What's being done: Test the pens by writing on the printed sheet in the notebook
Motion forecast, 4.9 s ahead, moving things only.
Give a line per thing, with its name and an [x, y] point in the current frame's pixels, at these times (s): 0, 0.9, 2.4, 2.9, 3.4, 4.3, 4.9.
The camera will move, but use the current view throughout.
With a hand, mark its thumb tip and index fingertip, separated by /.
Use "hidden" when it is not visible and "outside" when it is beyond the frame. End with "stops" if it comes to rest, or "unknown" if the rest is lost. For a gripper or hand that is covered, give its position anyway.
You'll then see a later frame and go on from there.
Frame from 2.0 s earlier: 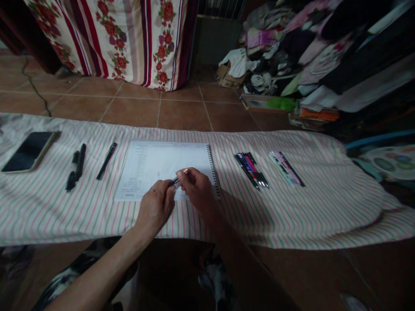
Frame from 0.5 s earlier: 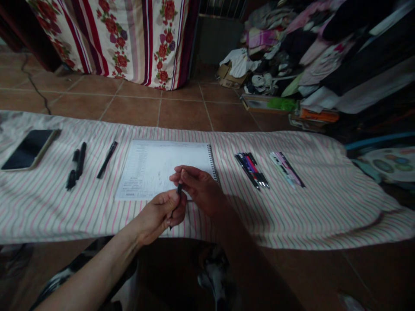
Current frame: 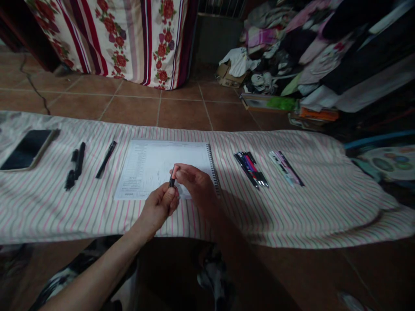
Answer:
black pen barrel: [171, 187] [175, 199] [172, 191] [170, 194] [170, 189] [171, 195] [166, 203]
copper-coloured pen end cap: [174, 172] [187, 180] [186, 179] [183, 180] [181, 177] stops
left hand: [176, 186]/[174, 198] [180, 198]/[171, 216] [174, 193]/[170, 206] [173, 192]/[172, 207] [173, 190]/[170, 202] [177, 190]/[176, 204] [176, 192]/[176, 203]
right hand: [177, 171]/[173, 170] [179, 183]/[190, 194] [180, 178]/[185, 191] [175, 181]/[181, 192] [176, 178]/[179, 188] [176, 177]/[178, 182] [178, 177]/[173, 174]

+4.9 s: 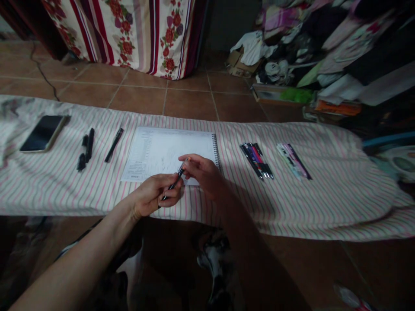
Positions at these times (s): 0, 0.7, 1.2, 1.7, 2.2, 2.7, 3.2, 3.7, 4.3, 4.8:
black pen barrel: [171, 186] [173, 183] [177, 178] [178, 179] [178, 179] [177, 177] [178, 178] [177, 179] [171, 185] [174, 182]
copper-coloured pen end cap: [184, 164] [186, 166] [187, 168] [188, 168] [188, 167] [189, 167] [192, 166] [194, 164] [196, 164] [200, 162]
left hand: [181, 176]/[181, 187] [181, 178]/[175, 191] [183, 176]/[177, 189] [183, 176]/[179, 189] [183, 177]/[181, 189] [182, 176]/[178, 189] [184, 177]/[178, 190] [183, 177]/[181, 189] [182, 173]/[186, 185] [182, 170]/[187, 181]
right hand: [183, 163]/[178, 161] [186, 163]/[181, 166] [185, 160]/[188, 169] [188, 159]/[188, 160] [191, 162]/[187, 155] [193, 161]/[191, 162] [192, 159]/[193, 165] [197, 156]/[195, 164] [202, 156]/[196, 163] [207, 159]/[200, 158]

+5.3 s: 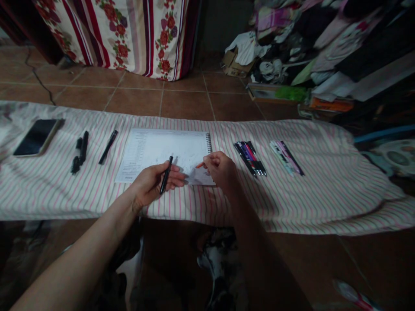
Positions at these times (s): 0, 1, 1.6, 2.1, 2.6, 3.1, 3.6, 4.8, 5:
black pen barrel: [166, 175] [170, 178] [171, 174] [170, 174] [168, 175] [166, 175] [164, 174] [154, 168] [152, 165]
thin pen ink refill: [172, 153] [183, 159] [184, 166] [183, 167] [182, 167] [181, 166] [182, 165] [193, 155] [193, 154]
left hand: [169, 164]/[179, 170] [178, 173]/[184, 173] [180, 178]/[182, 180] [179, 178]/[180, 181] [176, 178]/[173, 177] [173, 177]/[171, 177] [171, 178]/[168, 177] [157, 170]/[159, 167] [155, 167]/[158, 163]
right hand: [204, 158]/[206, 160] [203, 158]/[201, 153] [186, 164]/[183, 161] [184, 164]/[183, 167] [187, 162]/[185, 166] [188, 158]/[187, 163] [193, 156]/[192, 162] [210, 151]/[207, 156] [210, 150]/[208, 155]

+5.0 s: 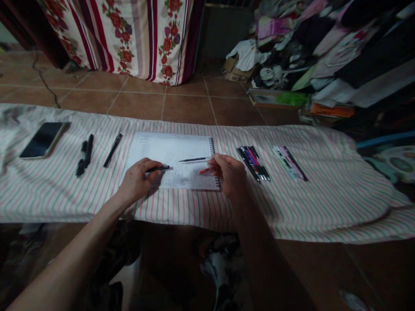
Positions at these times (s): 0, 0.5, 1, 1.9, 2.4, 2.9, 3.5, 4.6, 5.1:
thin pen ink refill: [196, 159] [195, 158] [193, 158] [181, 153] [178, 154] [168, 153] [164, 156] [156, 154] [157, 154]
right hand: [214, 155]/[211, 160] [211, 155]/[209, 160] [209, 154]/[208, 159] [197, 157]/[197, 158] [193, 158]/[195, 159] [181, 160]/[184, 162] [176, 161]/[180, 162] [170, 162]/[174, 163] [172, 161]/[175, 161]

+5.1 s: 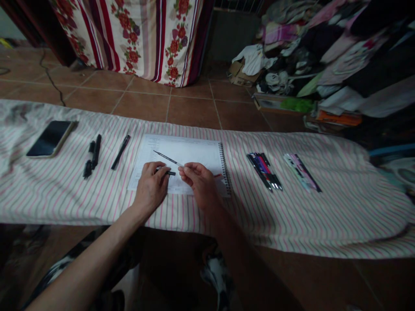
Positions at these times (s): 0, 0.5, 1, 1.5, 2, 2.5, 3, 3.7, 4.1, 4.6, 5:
black pen barrel: [167, 173] [167, 173] [171, 174] [170, 175] [169, 174] [169, 175] [169, 175] [169, 175] [169, 175] [166, 175] [157, 170]
copper-coloured pen end cap: [217, 175] [217, 175] [217, 175] [217, 175] [217, 174] [211, 172] [204, 170] stops
left hand: [167, 174]/[171, 169] [168, 174]/[172, 169] [169, 170]/[173, 168] [169, 172]/[173, 171] [167, 173]/[170, 172] [167, 174]/[171, 172] [167, 173]/[171, 172] [167, 174]/[171, 172] [166, 173]/[171, 171] [161, 177]/[168, 172] [154, 173]/[158, 171]
right hand: [184, 166]/[186, 167] [185, 167]/[185, 165] [179, 169]/[182, 170] [194, 167]/[194, 166] [211, 175]/[209, 174] [200, 166]/[199, 167] [202, 164]/[207, 161] [207, 168]/[207, 166] [212, 165]/[210, 162] [177, 169]/[175, 170] [174, 171]/[172, 170]

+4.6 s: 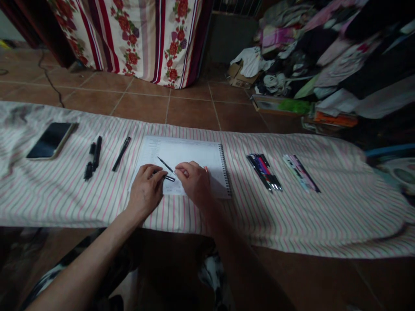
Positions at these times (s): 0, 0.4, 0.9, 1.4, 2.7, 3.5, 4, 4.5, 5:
black pen barrel: [167, 177] [158, 172] [142, 169] [141, 167] [149, 162] [162, 165] [165, 167] [169, 168] [170, 168]
thin pen ink refill: [169, 168] [168, 168] [168, 168] [168, 166] [188, 157] [194, 162] [189, 163] stops
left hand: [162, 178]/[169, 173] [155, 175]/[159, 173] [144, 168]/[149, 161] [142, 169]/[147, 160] [151, 166]/[153, 159] [162, 170]/[167, 163] [164, 172]/[169, 165] [166, 173]/[171, 167] [168, 173]/[171, 166]
right hand: [178, 170]/[175, 171] [175, 172]/[172, 171] [172, 174]/[172, 172] [175, 171]/[173, 172] [191, 167]/[191, 158] [204, 162]/[198, 159] [197, 163]/[192, 161] [194, 163]/[195, 157] [193, 164]/[191, 161]

